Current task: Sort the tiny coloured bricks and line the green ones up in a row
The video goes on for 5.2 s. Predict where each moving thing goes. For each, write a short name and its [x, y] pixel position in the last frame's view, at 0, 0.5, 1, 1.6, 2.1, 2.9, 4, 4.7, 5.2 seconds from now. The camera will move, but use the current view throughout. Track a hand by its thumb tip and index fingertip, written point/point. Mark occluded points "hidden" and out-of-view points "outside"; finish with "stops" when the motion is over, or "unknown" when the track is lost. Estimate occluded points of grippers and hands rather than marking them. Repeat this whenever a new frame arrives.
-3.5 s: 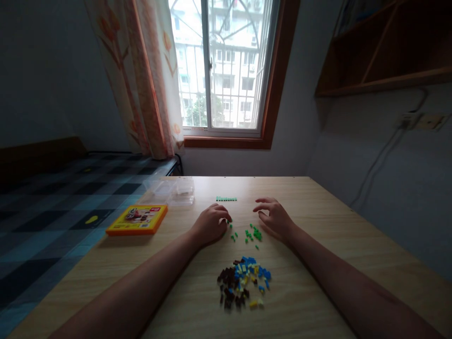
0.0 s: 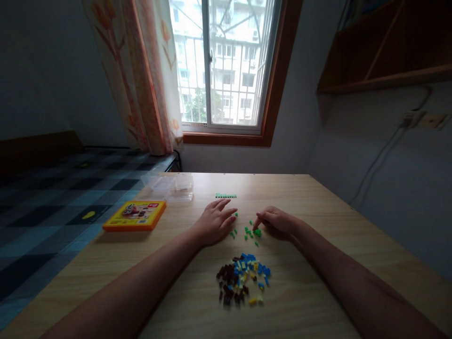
left hand: [234, 218]/[238, 211] [234, 217]/[237, 210] [234, 218]/[238, 210] [238, 229]/[244, 219] [235, 219]/[238, 210] [234, 217]/[236, 209] [222, 211]/[221, 205] [225, 214]/[219, 204] [222, 210]/[222, 200]
right hand: [256, 214]/[254, 230] [257, 215]/[253, 229] [254, 216]/[247, 221] [261, 218]/[257, 230] [262, 216]/[255, 226] [265, 221]/[261, 233] [252, 220]/[247, 206] [248, 218]/[244, 205] [248, 220]/[238, 213]

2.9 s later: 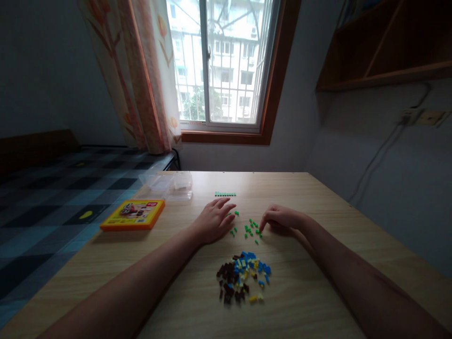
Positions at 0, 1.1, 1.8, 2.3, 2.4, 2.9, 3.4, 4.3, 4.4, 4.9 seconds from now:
tiny green brick: [237, 214] [237, 214] [237, 214] [237, 214] [237, 214] [237, 213] [238, 213] [238, 195] stops
left hand: [233, 216]/[236, 207] [221, 210]/[220, 204] [224, 213]/[218, 202] [222, 209]/[221, 198] [222, 208]/[221, 198] [221, 209]/[226, 204] [222, 210]/[227, 208] stops
right hand: [265, 219]/[261, 232] [252, 219]/[247, 204] [247, 217]/[244, 204] [248, 218]/[238, 212] [248, 218]/[238, 212] [248, 216]/[239, 212] [248, 216]/[239, 212] [243, 196]/[238, 194] stops

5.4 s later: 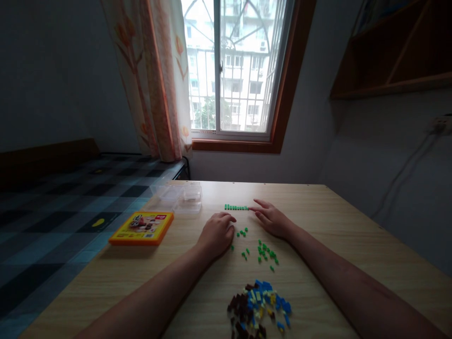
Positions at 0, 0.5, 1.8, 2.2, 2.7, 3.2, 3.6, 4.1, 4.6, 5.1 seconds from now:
tiny green brick: [246, 229] [246, 229] [253, 212] stops
tiny green brick: [244, 234] [244, 234] [244, 234] [244, 234] [244, 234] [244, 234] [244, 234] [246, 234] [247, 229] [257, 220]
left hand: [230, 227]/[237, 224] [229, 228]/[238, 229] [230, 227]/[238, 225] [229, 228]/[238, 224] [229, 227]/[238, 224] [229, 227]/[238, 224] [231, 229]/[239, 233] [231, 230]/[239, 234] [230, 228]/[239, 229] [231, 229]/[242, 226]
right hand: [256, 213]/[249, 209] [249, 232]/[245, 229] [260, 216]/[253, 214] [257, 212]/[251, 211] [258, 212]/[251, 209] [259, 212]/[252, 209] [248, 233]/[245, 233] [248, 234]/[245, 236] [250, 226]/[246, 228] [258, 219]/[255, 221]

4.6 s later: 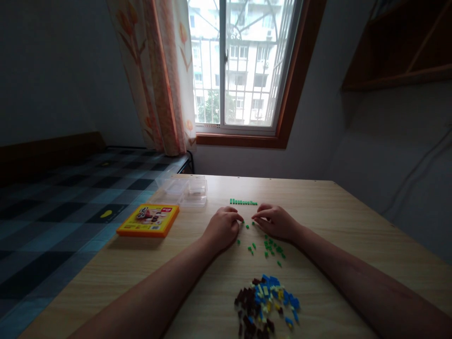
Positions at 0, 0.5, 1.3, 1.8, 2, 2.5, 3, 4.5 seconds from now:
tiny green brick: [253, 223] [262, 214] [261, 204] stops
right hand: [255, 220]/[252, 222] [264, 214]/[261, 215] [265, 206]/[261, 205] stops

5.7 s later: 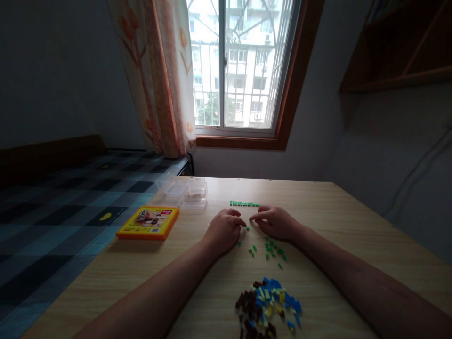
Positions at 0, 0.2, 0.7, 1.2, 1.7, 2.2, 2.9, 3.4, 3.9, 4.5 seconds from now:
tiny green brick: [250, 221] [262, 212] [262, 206] stops
tiny green brick: [247, 229] [247, 229] [247, 229] [247, 229] [247, 229] [247, 229] [265, 207] stops
left hand: [238, 225]/[247, 227] [237, 225]/[247, 227] [237, 224]/[247, 226] [237, 224]/[246, 225] [237, 223]/[247, 225] [235, 222]/[244, 218] stops
right hand: [259, 221]/[251, 221] [266, 213]/[261, 213] [267, 207]/[262, 206] [268, 207]/[261, 205] [267, 208]/[261, 205] [255, 223]/[251, 225] [270, 208]/[265, 208] stops

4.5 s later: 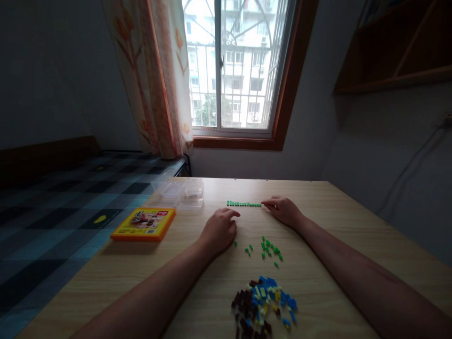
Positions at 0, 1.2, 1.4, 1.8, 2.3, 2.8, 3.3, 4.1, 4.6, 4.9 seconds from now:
tiny green brick: [263, 238] [263, 238] [263, 238] [263, 238] [263, 238] [263, 238] [259, 226] stops
left hand: [231, 222]/[240, 218] [244, 233]/[247, 225] [244, 233]/[246, 225] [243, 232]/[246, 225] [253, 243]/[263, 241] [259, 251]/[265, 247] [250, 233]/[255, 224] [249, 230]/[254, 226] [241, 231]/[246, 227] [241, 243]/[247, 233]
right hand: [266, 205]/[262, 205] [268, 221]/[270, 220] [267, 229]/[272, 229] [269, 237]/[275, 235] [268, 238]/[275, 235] [269, 238]/[275, 236] [261, 222]/[265, 226] [263, 228]/[255, 225] [268, 234]/[268, 234] [272, 239]/[270, 237]

